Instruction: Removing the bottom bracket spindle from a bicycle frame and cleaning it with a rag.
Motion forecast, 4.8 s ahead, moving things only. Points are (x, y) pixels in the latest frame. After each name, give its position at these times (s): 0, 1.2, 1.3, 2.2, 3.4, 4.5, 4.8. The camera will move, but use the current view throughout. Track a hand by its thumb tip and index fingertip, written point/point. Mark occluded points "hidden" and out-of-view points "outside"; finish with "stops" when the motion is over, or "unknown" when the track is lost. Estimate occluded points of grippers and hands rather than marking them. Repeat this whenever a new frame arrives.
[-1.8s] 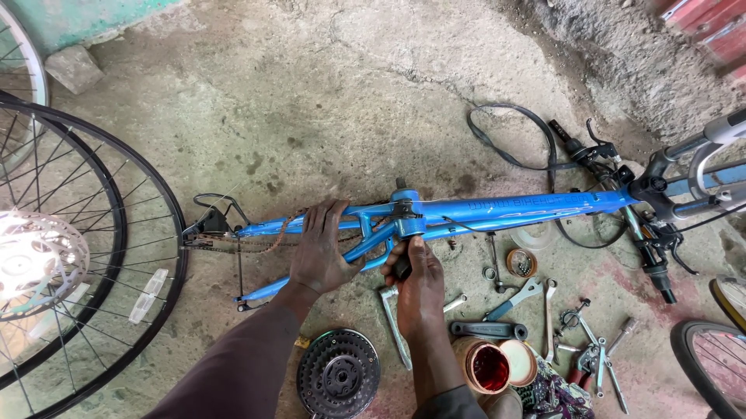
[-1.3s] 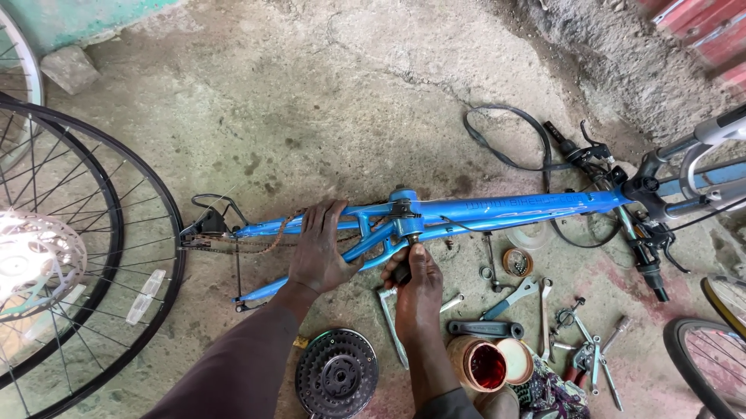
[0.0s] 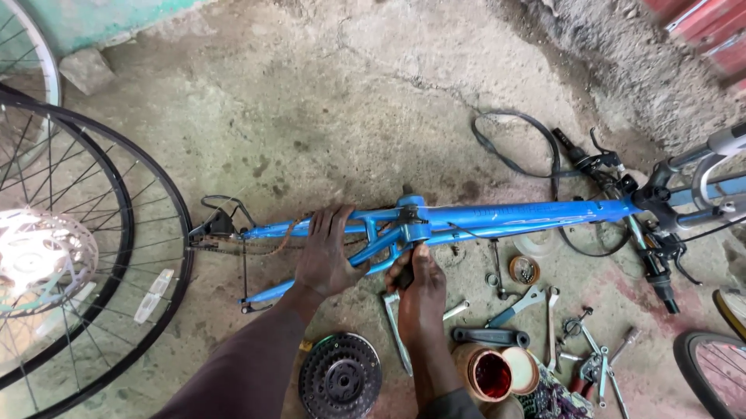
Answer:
steel bottom bracket spindle: (418, 243) (415, 248) (416, 248) (413, 254) (489, 332) outside outside
grey metal bearing sleeve: hidden hidden hidden hidden (495, 347) outside outside
small dark bottom bracket cup: (404, 277) (404, 285) (404, 284) hidden outside outside outside
left hand: (368, 261)/(353, 207) (404, 205)/(404, 188) (405, 205)/(408, 191) (403, 232)/(401, 203) (351, 270)/(345, 218) outside outside
right hand: (425, 247)/(404, 264) (425, 256)/(397, 274) (426, 254)/(397, 273) (419, 259)/(402, 288) (506, 393)/(480, 418) outside outside

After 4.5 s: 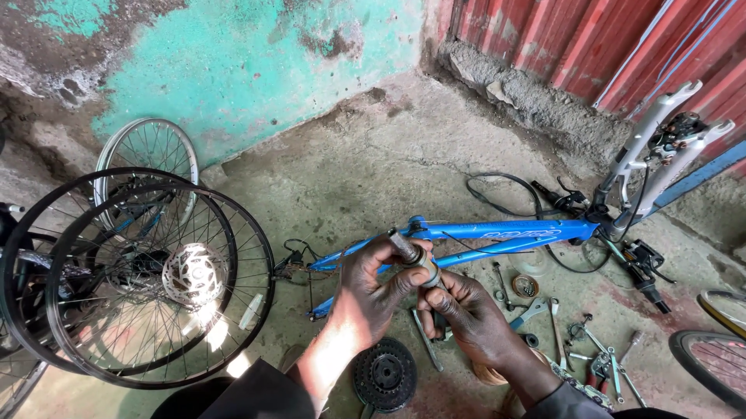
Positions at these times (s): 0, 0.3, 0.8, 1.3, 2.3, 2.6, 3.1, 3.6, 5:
steel bottom bracket spindle: (417, 258) (409, 252) (401, 247) (395, 249) (405, 255) (404, 253) (399, 252) (402, 255) (427, 262)
grey metal bearing sleeve: (428, 272) (421, 265) (417, 263) (412, 263) (412, 264) (412, 262) (404, 260) (406, 261) (438, 267)
left hand: (424, 275)/(420, 263) (418, 267)/(419, 245) (412, 261)/(420, 259) (402, 259)/(402, 253) (408, 266)/(409, 244) (405, 260)/(413, 241) (391, 249)/(409, 237) (391, 249)/(408, 243) (436, 282)/(433, 252)
right hand: (430, 288)/(423, 307) (434, 284)/(421, 302) (431, 283)/(417, 302) (432, 283)/(421, 312) (430, 294)/(415, 315) (426, 295)/(413, 311) (422, 296)/(404, 308) (418, 305)/(402, 308) (464, 284)/(452, 301)

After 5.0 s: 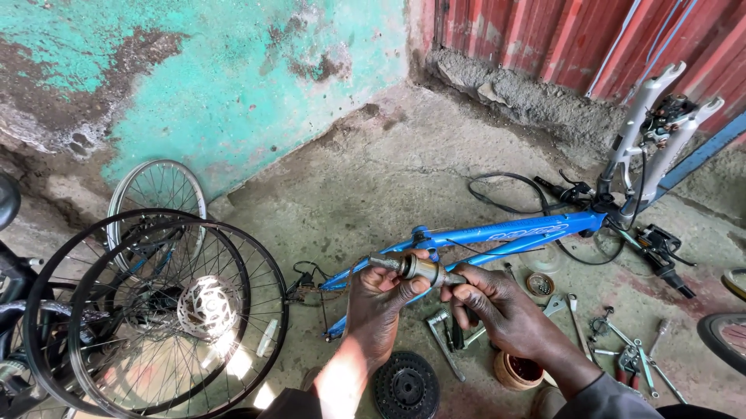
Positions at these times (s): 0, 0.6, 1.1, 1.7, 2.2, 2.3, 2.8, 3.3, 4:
steel bottom bracket spindle: (416, 269) (424, 271) (424, 272) (418, 273) (402, 263) (401, 262) (400, 262) (406, 268) (405, 261)
grey metal bearing sleeve: (428, 272) (435, 279) (434, 281) (428, 279) (412, 269) (411, 267) (410, 269) (418, 271) (418, 267)
small dark bottom bracket cup: hidden (461, 330) (458, 329) (454, 329) hidden hidden hidden (446, 324) (442, 330)
left hand: (426, 288)/(421, 258) (447, 296)/(432, 281) (441, 295)/(426, 280) (439, 294)/(421, 275) (404, 273)/(403, 252) (401, 269)/(404, 253) (398, 264)/(410, 258) (429, 286)/(412, 268) (431, 284)/(420, 266)
right hand: (455, 286)/(447, 305) (450, 295)/(432, 304) (446, 296)/(428, 306) (443, 295)/(427, 310) (442, 289)/(425, 306) (440, 287)/(426, 302) (429, 291)/(426, 299) (441, 284)/(419, 298) (441, 289)/(422, 304)

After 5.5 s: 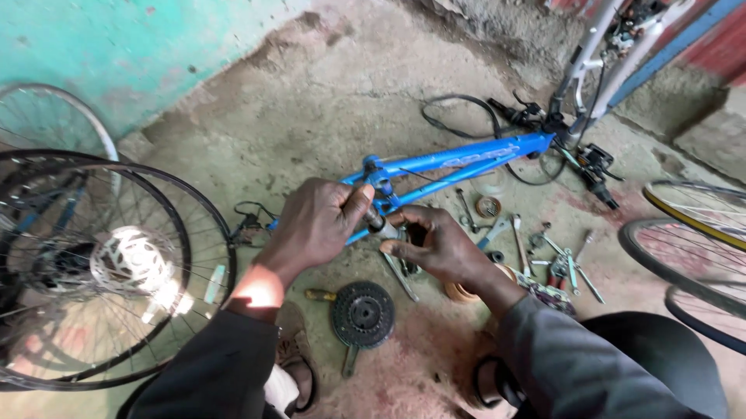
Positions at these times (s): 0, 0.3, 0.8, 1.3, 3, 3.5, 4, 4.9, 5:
steel bottom bracket spindle: (367, 212) (337, 186) (346, 197) (354, 214) hidden hidden hidden (427, 237) (431, 239)
purple patterned rag: (548, 299) (548, 299) (548, 299) (548, 299) (547, 328) (626, 235) (605, 222) (513, 162) (507, 173)
grey metal bearing sleeve: (387, 229) (411, 237) (406, 285) (404, 314) stops
left hand: (371, 191)/(335, 232) (320, 157)/(296, 212) (332, 167)/(307, 214) (348, 187)/(324, 225) (376, 196)/(344, 225) (381, 201)/(353, 224) (379, 204)/(353, 226) (411, 197)/(412, 223) (411, 194)/(414, 225)
right hand: (385, 248)/(386, 233) (409, 249)/(417, 237) (411, 319)/(418, 313) (417, 312)/(429, 303) (639, 253)/(656, 266) outside unknown

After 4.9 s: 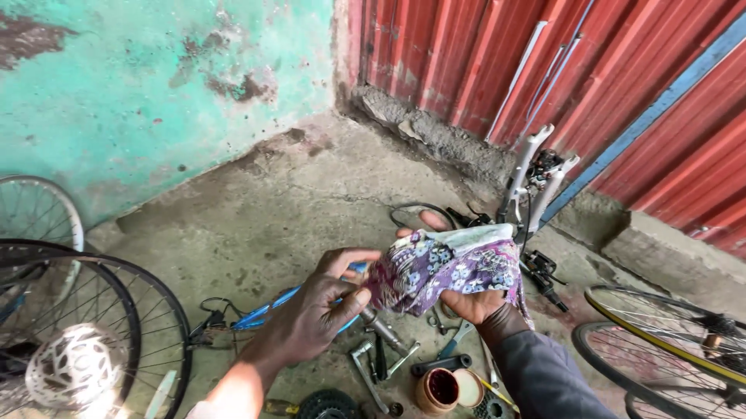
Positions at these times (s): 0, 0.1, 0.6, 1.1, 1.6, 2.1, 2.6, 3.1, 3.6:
steel bottom bracket spindle: (382, 328) (385, 330) (378, 339) (369, 340) (313, 280) (319, 279) (263, 241) (237, 231) (229, 230)
purple patterned rag: (445, 268) (438, 279) (425, 306) (432, 291) (390, 280) (360, 305) (346, 283) (317, 306) (319, 293)
left hand: (367, 292)/(370, 315) (366, 290)/(371, 317) (366, 298)/(371, 306) (346, 295)/(336, 322) (274, 252)/(280, 261) (273, 252)/(279, 268) (222, 228)/(224, 276) (195, 219)/(207, 264) (192, 219)/(212, 225)
right hand: (472, 232)/(426, 216) (456, 238)/(411, 224) (458, 242)/(399, 242) (396, 269)/(372, 272) (379, 318)/(362, 318) (377, 292)/(364, 292) (416, 257)/(410, 271) (434, 248)/(425, 253) (435, 242)/(428, 253)

